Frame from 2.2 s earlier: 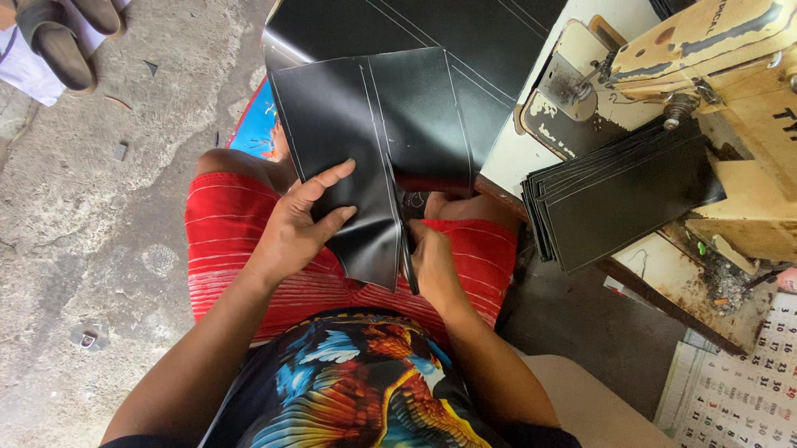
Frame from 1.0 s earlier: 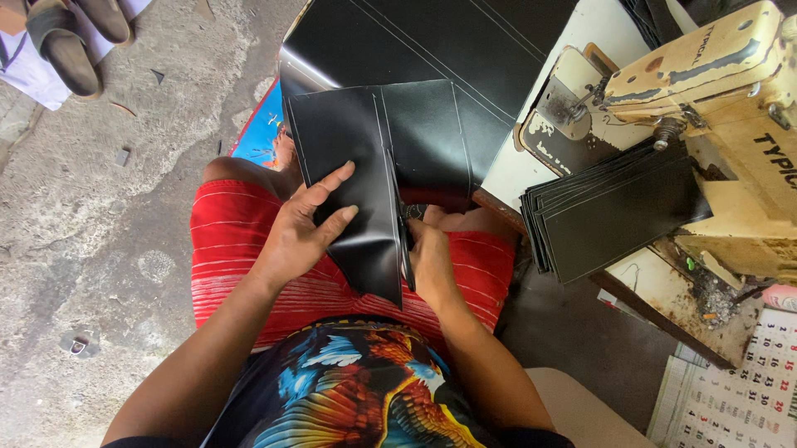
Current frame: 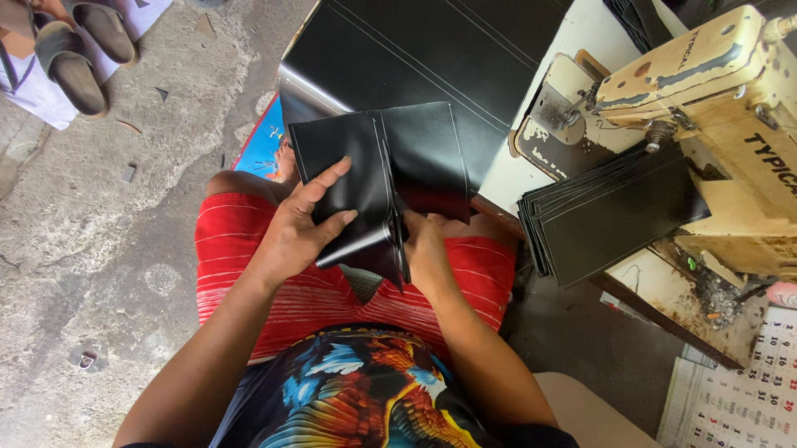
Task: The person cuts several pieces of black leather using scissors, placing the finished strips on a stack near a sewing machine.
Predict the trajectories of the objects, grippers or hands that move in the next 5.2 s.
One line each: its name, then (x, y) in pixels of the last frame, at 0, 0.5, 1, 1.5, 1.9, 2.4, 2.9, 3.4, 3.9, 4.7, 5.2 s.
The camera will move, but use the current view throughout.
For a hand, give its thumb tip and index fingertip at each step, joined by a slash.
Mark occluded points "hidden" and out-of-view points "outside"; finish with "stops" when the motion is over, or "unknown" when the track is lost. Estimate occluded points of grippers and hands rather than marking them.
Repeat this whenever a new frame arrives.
black-handled scissors: (398, 221) (397, 221) (394, 203) (393, 207) (390, 206) (413, 208) (457, 202) (465, 193) (524, 182) (424, 237) (472, 238)
black leather strip: (345, 189) (343, 191) (349, 197) (348, 201) (344, 200) (364, 183) (412, 178) (423, 172) (453, 117) (337, 130) (388, 150)
black leather strip: (426, 159) (424, 161) (425, 166) (425, 168) (423, 171) (448, 159) (524, 164) (579, 169) (594, 83) (536, 100) (536, 100)
left hand: (352, 214)/(347, 159) (349, 216)/(344, 160) (349, 223)/(344, 163) (348, 227)/(347, 169) (347, 227)/(347, 165) (360, 195)/(352, 140) (458, 167)/(516, 137) (495, 168)/(562, 130) (515, 34)/outside (361, 186)/(353, 131) (395, 238)/(404, 191)
right hand: (368, 230)/(376, 232) (366, 228)/(370, 230) (366, 220)/(372, 226) (371, 224)/(375, 226) (371, 224)/(374, 230) (383, 223)/(389, 244) (436, 225)/(440, 244) (441, 215)/(445, 232) (479, 187)/(486, 219) (399, 252)/(414, 267) (419, 232)/(427, 223)

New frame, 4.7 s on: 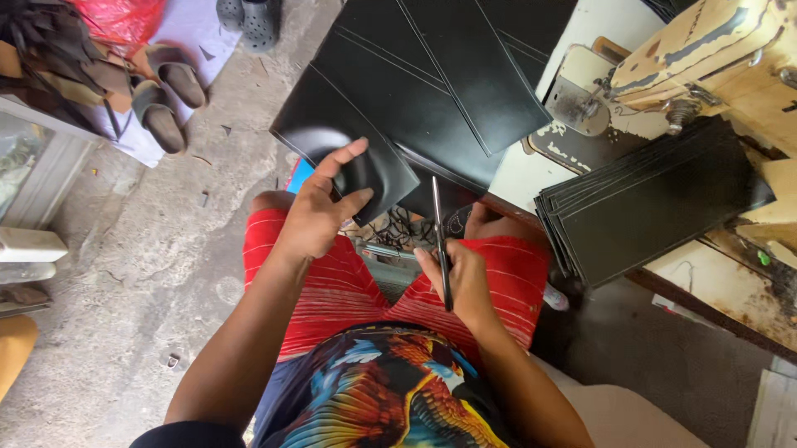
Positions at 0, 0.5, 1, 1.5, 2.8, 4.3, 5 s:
black-handled scissors: (441, 239) (485, 237) (473, 239) (450, 280) (451, 287) (448, 271) (447, 279)
black leather strip: (345, 143) (395, 157) (398, 156) (397, 160) (398, 169) (395, 176) (395, 176)
left hand: (370, 193)/(361, 142) (409, 240)/(415, 194) (407, 259)/(403, 224) (408, 259)/(402, 225) (412, 263)/(412, 230) (407, 267)/(411, 232) (406, 267)/(409, 233)
right hand: (416, 255)/(433, 269) (429, 232)/(439, 225) (430, 248)/(432, 251) (425, 296)/(431, 304) (428, 291)/(440, 311) (425, 278)/(435, 288) (430, 282)/(434, 293)

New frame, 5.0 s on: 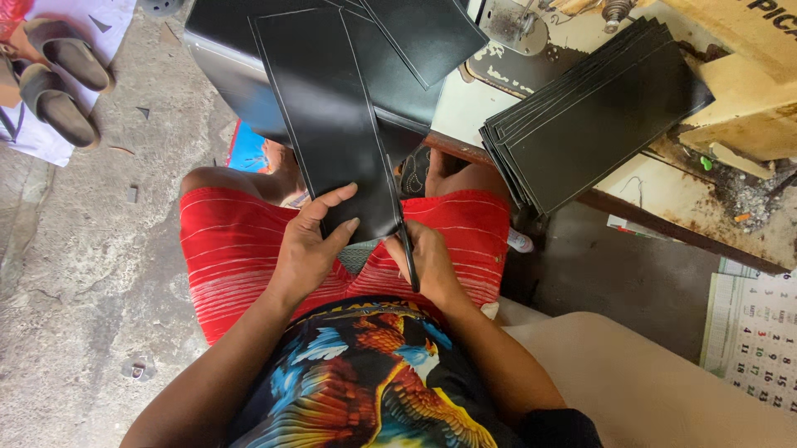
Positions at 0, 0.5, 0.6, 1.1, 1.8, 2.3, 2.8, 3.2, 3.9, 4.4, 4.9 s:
black-handled scissors: (403, 231) (434, 197) (430, 194) (477, 216) (492, 228) (477, 251) (476, 243) (471, 244) (474, 247) (545, 261) (632, 242)
black leather strip: (326, 124) (329, 128) (330, 131) (368, 183) outside outside outside outside outside (594, 131) (609, 126)
black leather strip: (427, 31) (427, 31) (427, 31) (427, 31) (427, 31) (427, 31) outside outside outside (677, 144) (651, 135)
left hand: (356, 224)/(353, 186) (354, 228)/(352, 191) (351, 226)/(348, 188) (314, 82)/(316, 38) (393, 81)/(346, 53) outside outside outside (549, 25)/outside (627, 98)/(650, 92) (623, 165)/(677, 60)
right hand: (386, 237)/(392, 248) (398, 218)/(396, 209) (390, 215)/(396, 210) (448, 244)/(451, 237) (459, 238)/(466, 242) (451, 251)/(457, 255) (450, 248)/(457, 248) (444, 249)/(455, 249) (455, 248)/(462, 254) (524, 242)/(518, 247) (587, 207)/(604, 212)

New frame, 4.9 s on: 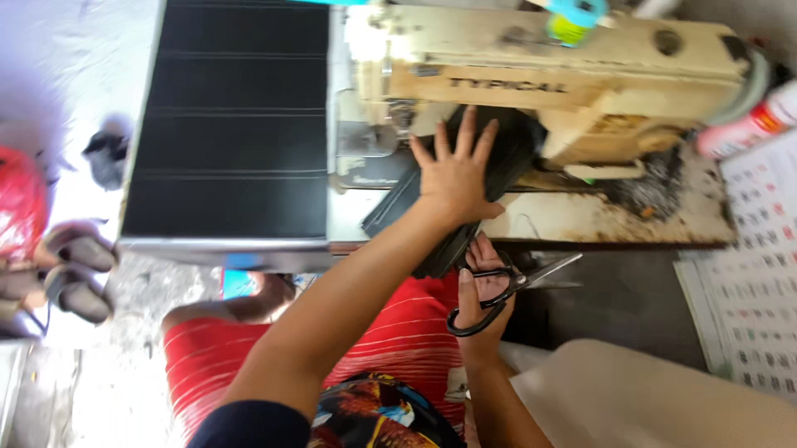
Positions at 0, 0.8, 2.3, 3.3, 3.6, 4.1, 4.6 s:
black-handled scissors: (508, 285) (407, 333) (361, 398) (345, 401) stops
large black leather sheet with white lines: (234, 124) (234, 124) (235, 300) (243, 303) (243, 302) (247, 297) (247, 296)
left hand: (495, 213)/(489, 124) (288, 282)/(280, 273) (240, 432)/(216, 398) (266, 443)/(257, 415) stops
right hand: (458, 267)/(476, 266) (377, 347)/(382, 352) (352, 430)/(371, 404) (333, 423)/(363, 415) (331, 425)/(363, 416) (340, 426)/(370, 415) (339, 423)/(367, 412)

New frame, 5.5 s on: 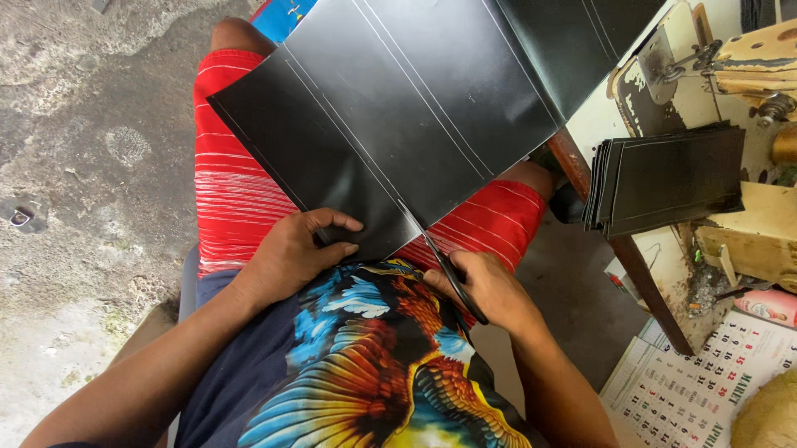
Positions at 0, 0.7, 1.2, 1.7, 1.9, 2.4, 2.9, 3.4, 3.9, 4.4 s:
black-handled scissors: (438, 255) (429, 245) (422, 238) (420, 236) (409, 223) (403, 218) (393, 207) (376, 191) (363, 178) (361, 172)
large black leather sheet with white lines: (436, 100) (439, 93) (440, 89) (445, 80) (449, 73) (457, 59) (456, 57) (459, 47) (455, 39) (451, 36)
left hand: (352, 248)/(360, 228) (352, 246)/(358, 228) (350, 247)/(357, 225) (349, 250)/(353, 221) (350, 250)/(355, 220) (348, 250)/(351, 215) stops
right hand: (424, 272)/(452, 289) (409, 259)/(439, 277) (403, 248)/(434, 266) (406, 251)/(435, 264) (389, 234)/(423, 253) (385, 229)/(420, 247) (372, 218)/(408, 237) (353, 203)/(390, 220) (342, 188)/(382, 207) (336, 187)/(379, 202)

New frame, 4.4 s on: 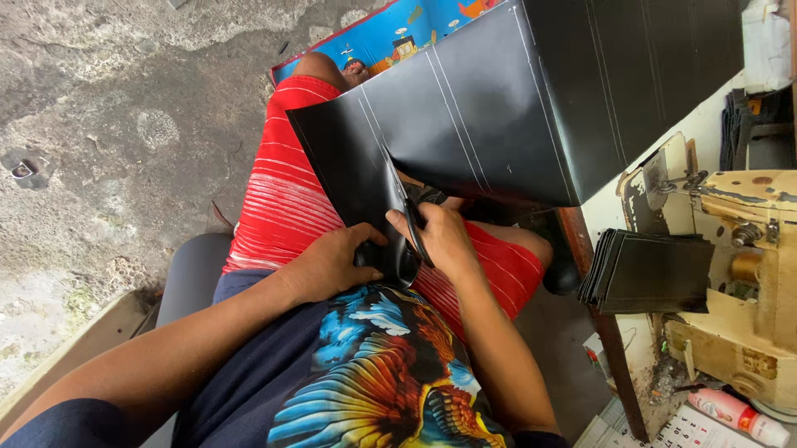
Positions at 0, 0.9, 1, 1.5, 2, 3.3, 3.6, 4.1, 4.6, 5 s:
black-handled scissors: (407, 208) (397, 185) (397, 182) (392, 170) (386, 159) (439, 84) (701, 198) (577, 215) (573, 223) (520, 263)
large black leather sheet with white lines: (511, 118) (514, 115) (514, 116) (515, 115) (514, 114) (662, 77) stops
black leather strip: hidden hidden hidden hidden hidden (383, 174) (540, 140) (617, 117) (600, 131) (577, 137)
left hand: (380, 273)/(386, 244) (379, 275)/(385, 244) (378, 274)/(384, 244) (380, 273)/(385, 244) (379, 274)/(384, 245) (386, 275)/(414, 250) (428, 103)/(453, 124) (576, 196)/(602, 141) (547, 242)/(568, 182) (524, 215)/(535, 196)
right hand: (385, 215)/(414, 237) (368, 186)/(403, 212) (371, 188)/(403, 213) (367, 176)/(402, 200) (360, 163)/(396, 189) (394, 114)/(410, 110) (613, 189)/(632, 184) (545, 185)/(562, 184) (551, 202)/(546, 205) (506, 255)/(492, 254)

